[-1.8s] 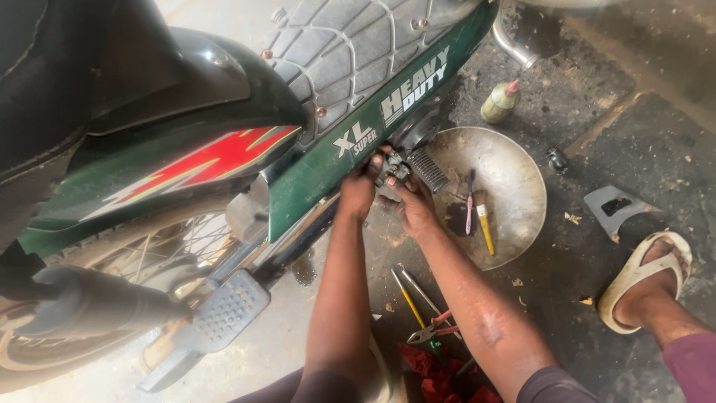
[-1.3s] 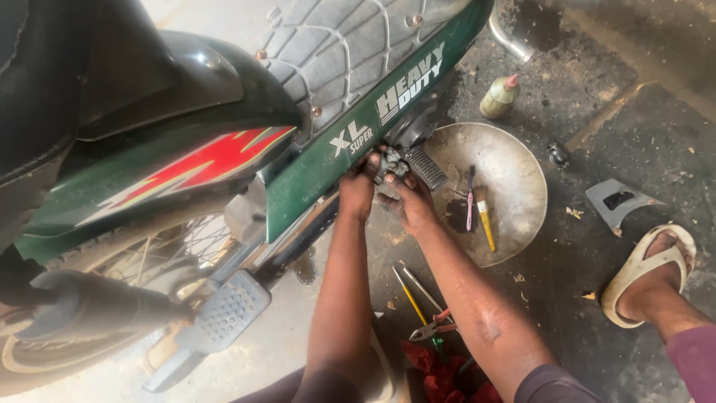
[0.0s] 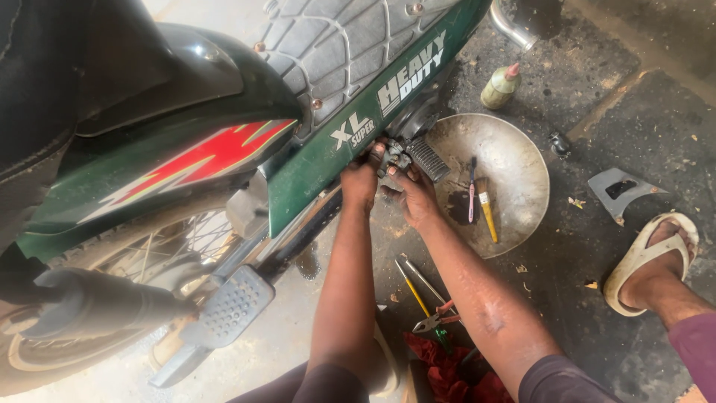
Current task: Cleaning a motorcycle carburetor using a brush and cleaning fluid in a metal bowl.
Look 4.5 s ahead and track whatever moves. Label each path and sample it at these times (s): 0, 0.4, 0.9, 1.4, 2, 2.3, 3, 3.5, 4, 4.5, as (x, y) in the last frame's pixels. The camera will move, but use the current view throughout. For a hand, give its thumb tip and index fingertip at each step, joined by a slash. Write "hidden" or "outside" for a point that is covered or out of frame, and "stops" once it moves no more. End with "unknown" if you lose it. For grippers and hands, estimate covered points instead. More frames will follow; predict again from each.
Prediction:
grey metal carburetor: (393, 159) (400, 162) (411, 164) (409, 168) (453, 209) (475, 214) (454, 201) (443, 214) (425, 230) (438, 224)
round metal bowl: (483, 185) (483, 185) (483, 185) (483, 185) (483, 185) (483, 185) (432, 196) (442, 206) (436, 220) (436, 220)
left hand: (381, 147)/(377, 140) (390, 140)/(376, 139) (384, 147)/(374, 141) (386, 149)/(373, 143) (367, 166)/(376, 168) (405, 223)/(383, 220) (412, 234)/(407, 229) (420, 234)/(396, 239) (469, 214)/(483, 203) (492, 210)/(496, 205)
right hand: (392, 173)/(398, 156) (392, 172)/(399, 159) (389, 174)/(396, 159) (391, 178)/(398, 163) (442, 226)/(449, 202) (470, 234)/(481, 202) (489, 204)/(468, 178) (506, 203)/(486, 188) (485, 212)/(461, 204) (470, 217)/(461, 191)

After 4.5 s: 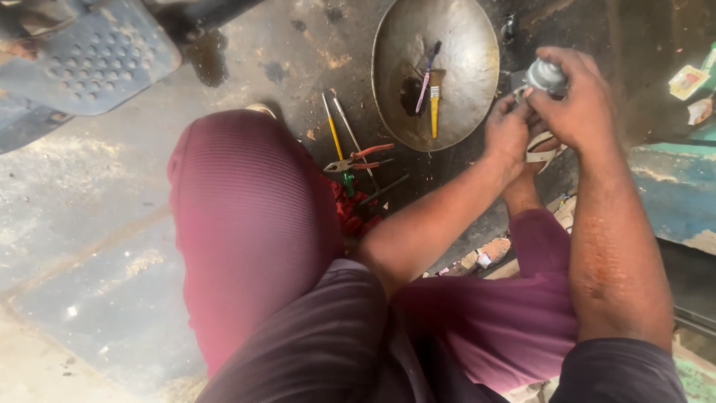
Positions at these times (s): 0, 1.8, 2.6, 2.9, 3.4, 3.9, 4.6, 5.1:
grey metal carburetor: (541, 79) (451, 91) (511, 74) (511, 74) (511, 74) (511, 74) (495, 65) outside
pale green plastic bottle: hidden outside (512, 13) (515, 16) (502, 24) (524, 3) stops
left hand: (533, 94)/(529, 92) (412, 112)/(413, 96) (505, 38)/outside (499, 42)/(505, 3) (493, 47)/(496, 8) (484, 41)/(484, 1) (436, 103)/(421, 101) (530, 62)/(507, 66)
right hand: (537, 90)/(547, 54) outside (505, 16)/(519, 13) (528, 12)/(524, 11) (511, 7)/(519, 16) (525, 52)/(531, 35) (438, 124)/(458, 91) (530, 49)/(567, 20)

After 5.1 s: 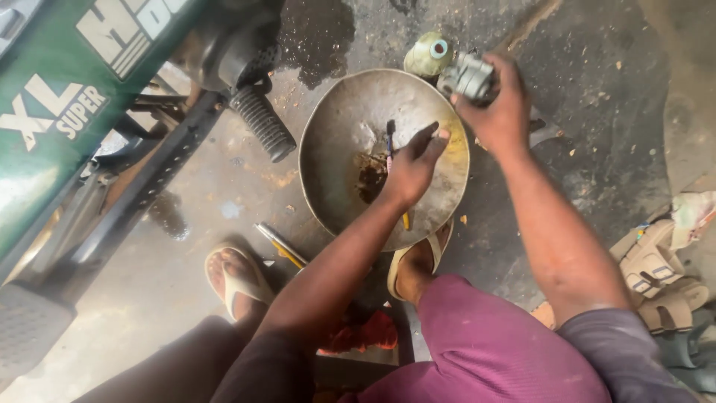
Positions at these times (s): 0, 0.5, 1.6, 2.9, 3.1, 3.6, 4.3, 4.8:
grey metal carburetor: (469, 78) (443, 44) (432, 32) (447, 35) (450, 34) (457, 28) outside outside
left hand: (441, 135)/(434, 127) (438, 153)/(430, 148) (443, 152)/(437, 147) (444, 153)/(438, 148) (442, 153)/(437, 148) (443, 150)/(438, 146) (445, 152)/(437, 145) (444, 146)/(436, 138)
right hand: (454, 102)/(485, 59) (467, 66)/(479, 20) (487, 44)/(490, 7) (500, 42)/outside (500, 41)/outside (504, 36)/outside (493, 26)/outside (488, 12)/outside

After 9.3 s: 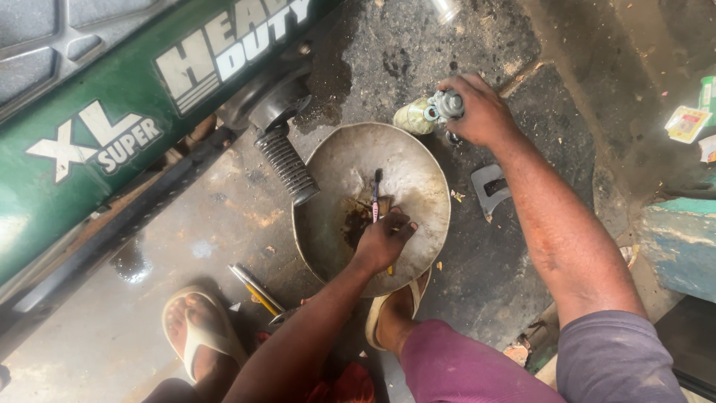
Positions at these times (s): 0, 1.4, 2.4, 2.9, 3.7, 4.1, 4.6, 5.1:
grey metal carburetor: (446, 105) (445, 112) (448, 113) (452, 114) (452, 118) (452, 118) (459, 124) (408, 215)
left hand: (414, 227)/(405, 222) (414, 229)/(406, 225) (414, 231)/(405, 226) (415, 232)/(406, 228) (414, 234)/(404, 229) (415, 234)/(405, 229) (404, 220)/(400, 213) (388, 195)/(397, 200)
right hand: (448, 129)/(441, 87) (447, 135)/(439, 94) (453, 136)/(440, 98) (454, 136)/(444, 97) (456, 138)/(445, 101) (455, 139)/(447, 101) (459, 144)/(463, 108) (401, 229)/(417, 200)

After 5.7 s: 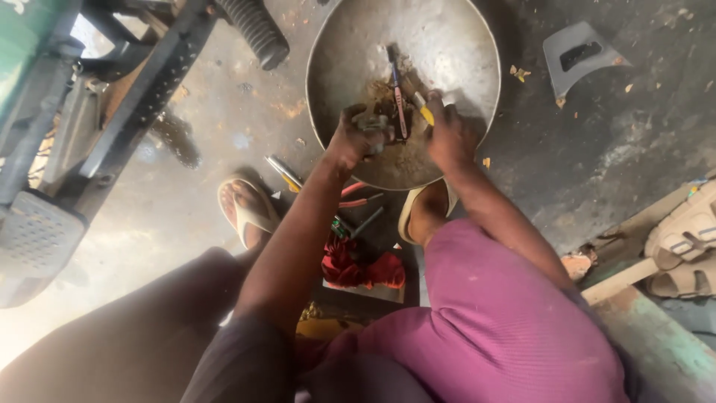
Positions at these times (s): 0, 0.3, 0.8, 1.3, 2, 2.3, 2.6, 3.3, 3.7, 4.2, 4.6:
grey metal carburetor: (374, 128) (389, 114) (368, 110) (357, 111) (354, 109) (358, 107) (356, 109) (359, 112) (357, 119) (356, 120) (352, 109)
red nozzle bottle cap: hidden (437, 92) (417, 90) outside outside outside outside outside outside outside hidden
yellow-handled paintbrush: (424, 110) (404, 112) stops
left hand: (389, 134)/(367, 109) (395, 138)/(391, 95) (383, 137)/(367, 96) (373, 133)/(354, 99) (371, 127)/(349, 96) (374, 128)/(352, 96) (372, 129)/(349, 95) (377, 132)/(351, 99) (376, 138)/(349, 103) (374, 140)/(347, 105) (368, 129)/(343, 94)
right hand: (430, 130)/(433, 94) (455, 124)/(460, 112) (435, 100)/(435, 86) outside outside outside outside outside outside outside outside

